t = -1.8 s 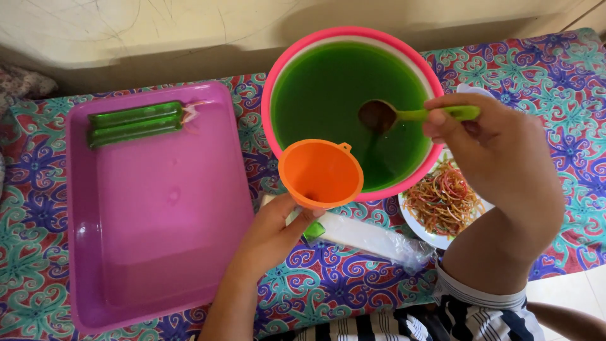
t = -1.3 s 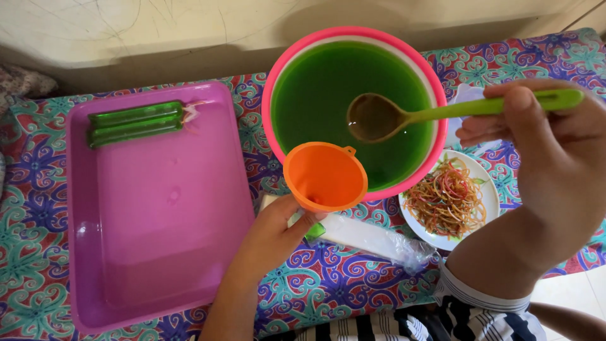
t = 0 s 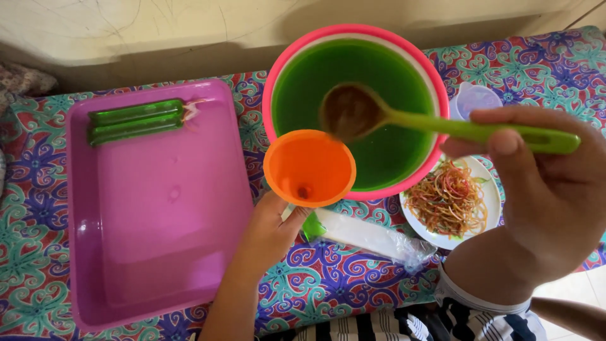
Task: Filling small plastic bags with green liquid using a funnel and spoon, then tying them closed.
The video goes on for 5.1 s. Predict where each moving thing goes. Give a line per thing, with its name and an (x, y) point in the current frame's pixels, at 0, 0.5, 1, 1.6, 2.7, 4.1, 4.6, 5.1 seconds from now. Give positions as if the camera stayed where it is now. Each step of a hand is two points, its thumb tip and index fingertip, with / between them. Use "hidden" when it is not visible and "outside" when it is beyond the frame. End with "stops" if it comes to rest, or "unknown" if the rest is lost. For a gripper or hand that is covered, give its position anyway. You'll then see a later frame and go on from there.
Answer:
orange plastic funnel: (310, 169) (320, 173) (324, 175) (286, 179) (312, 171) (302, 167) (312, 168) (310, 168)
green long-handled spoon: (440, 126) (424, 115) (452, 123) (360, 203) (435, 108) (430, 132) (422, 109) (450, 99)
left hand: (314, 200)/(324, 185) (319, 206)/(329, 199) (324, 211)/(329, 198) (310, 208)/(316, 199) (317, 203)/(326, 185) (312, 199)/(321, 182) (317, 203)/(325, 192) (316, 203)/(322, 190)
right hand: (501, 123)/(483, 112) (448, 107)/(444, 104) (524, 106)/(495, 102) (436, 234)/(393, 228) (468, 93)/(460, 92) (485, 136)/(473, 118) (440, 111)/(433, 107) (495, 72)/(481, 82)

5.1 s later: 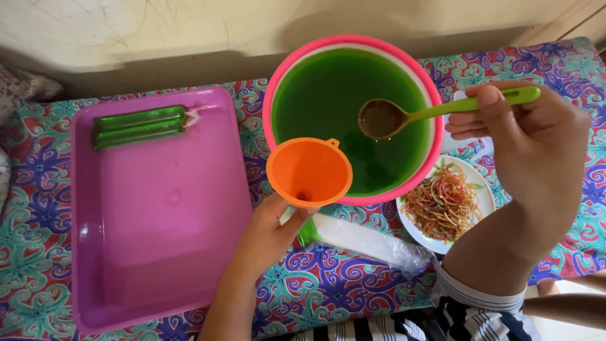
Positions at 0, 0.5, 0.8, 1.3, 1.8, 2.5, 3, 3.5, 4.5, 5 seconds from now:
orange plastic funnel: (309, 173) (312, 175) (316, 186) (292, 180) (303, 170) (311, 173) (316, 188) (292, 177) (309, 172) (312, 176)
green long-handled spoon: (442, 109) (458, 119) (420, 164) (356, 201) (438, 120) (440, 113) (401, 174) (358, 195) (427, 114) (436, 144)
left hand: (314, 208)/(320, 195) (318, 207)/(327, 193) (319, 214)/(326, 197) (307, 203)/(307, 176) (310, 199)/(320, 186) (316, 203)/(325, 194) (316, 208)/(325, 185) (311, 203)/(309, 176) (314, 204)/(322, 190) (315, 204)/(324, 193)
right hand: (483, 85)/(471, 93) (533, 93)/(503, 101) (473, 163)/(459, 148) (404, 235)/(373, 224) (467, 131)/(466, 112) (474, 98)/(460, 97) (442, 182)/(426, 165) (411, 229)/(381, 218) (447, 114)/(443, 104) (481, 146)/(473, 128)

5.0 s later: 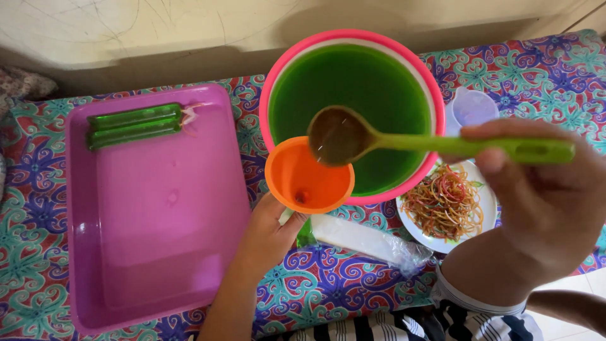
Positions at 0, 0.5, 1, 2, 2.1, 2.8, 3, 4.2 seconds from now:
orange plastic funnel: (310, 176) (307, 177) (306, 175) (309, 176) (310, 178) (298, 181) (295, 176) (315, 177)
green long-handled spoon: (436, 144) (385, 190) (433, 116) (444, 126) (425, 146) (394, 177) (435, 139) (447, 107)
left hand: (313, 204)/(322, 193) (312, 205)/(317, 188) (308, 207)/(320, 192) (311, 205)/(321, 193) (312, 207)/(320, 197) (305, 205)/(306, 202) (307, 204)/(310, 183) (316, 210)/(319, 210)
right hand: (482, 147)/(474, 128) (445, 225)/(427, 213) (452, 127)/(455, 110) (492, 118)/(483, 108) (465, 142)/(464, 128) (431, 205)/(432, 181) (480, 152)/(493, 133) (482, 92)/(474, 90)

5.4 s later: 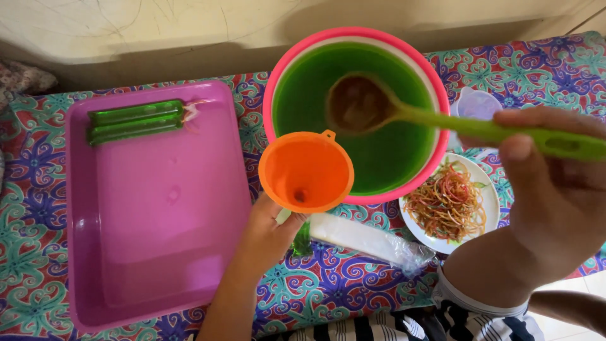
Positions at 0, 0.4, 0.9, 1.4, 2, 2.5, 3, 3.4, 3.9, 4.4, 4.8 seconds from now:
orange plastic funnel: (306, 172) (307, 171) (309, 172) (312, 178) (312, 176) (291, 179) (310, 168) (315, 172) (301, 174) (301, 175) (293, 181)
green long-handled spoon: (459, 125) (417, 120) (445, 111) (427, 162) (404, 189) (485, 91) (421, 113) (457, 104) (413, 195) (418, 190) (495, 103)
left hand: (315, 204)/(321, 190) (315, 205)/(321, 189) (317, 205)/(325, 191) (318, 207)/(323, 193) (318, 206)/(324, 189) (299, 204)/(303, 188) (312, 203)/(314, 203) (315, 206)/(314, 211) (307, 207)/(314, 194) (309, 207)/(313, 195) (305, 218)/(304, 208)
right hand: (513, 134)/(514, 120) (434, 131)/(427, 118) (478, 98)/(476, 95) (476, 170)/(475, 146) (459, 209)/(444, 199) (522, 98)/(523, 91) (438, 114)/(434, 107) (505, 86)/(495, 86) (478, 246)/(468, 212) (477, 240)/(470, 209) (565, 131)/(551, 115)

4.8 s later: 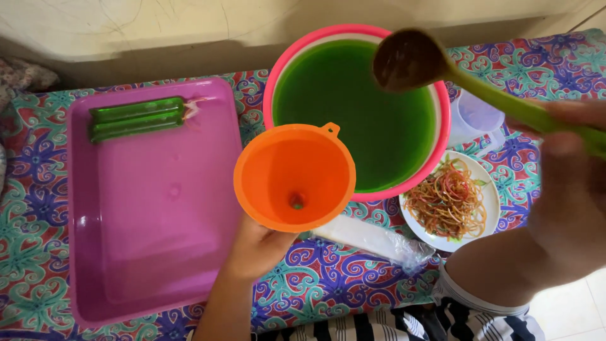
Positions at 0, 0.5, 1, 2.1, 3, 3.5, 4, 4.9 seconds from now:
orange plastic funnel: (294, 178) (300, 167) (320, 169) (300, 187) (302, 194) (312, 200) (332, 212) (493, 98)
green long-handled spoon: (497, 99) (422, 118) (464, 104) (424, 115) (561, 113) (504, 125) stops
narrow plastic bag of green liquid: (304, 236) (301, 232) (307, 239) (304, 244) hidden hidden hidden (317, 229)
left hand: (306, 215)/(306, 205) (308, 203)/(313, 190) (319, 204)/(323, 208) (314, 223)/(303, 181) (318, 233)/(314, 205) (319, 234)/(318, 206) (328, 235)/(329, 235) (334, 237)/(348, 219)
right hand: (567, 127)/(553, 111) (441, 118)/(437, 112) (529, 84)/(514, 88) (440, 124)/(441, 110) (591, 127)/(587, 119) (500, 122)/(556, 92) (392, 260)/(355, 243) (484, 123)/(495, 94)

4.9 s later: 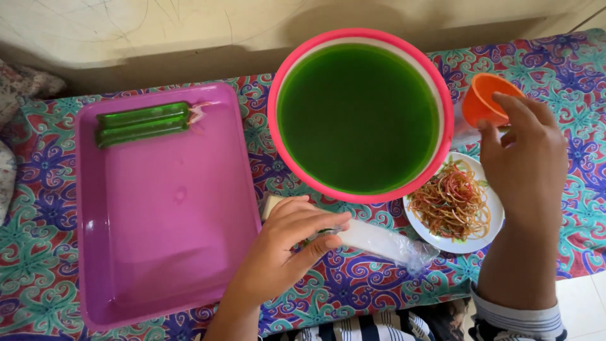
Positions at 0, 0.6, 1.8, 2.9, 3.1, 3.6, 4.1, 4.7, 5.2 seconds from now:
narrow plastic bag of green liquid: (320, 233) (334, 222) (354, 223) (370, 216) (371, 217) (371, 216) (369, 210) (347, 222) (352, 215)
left hand: (337, 241)/(350, 222) (332, 239)/(344, 211) (356, 248)/(370, 201) (373, 229)/(396, 223) (372, 230)/(396, 223) (373, 230)/(397, 223) (378, 231)/(386, 212) (354, 255)/(337, 205) (347, 221)/(344, 218)
right hand: (485, 125)/(494, 97) (340, 229)/(336, 213) (383, 216)/(388, 214) (386, 162)/(389, 169) (386, 161)/(389, 168) (385, 161)/(389, 168) (400, 181)/(408, 186) (377, 216)/(374, 209) (367, 213)/(365, 210)

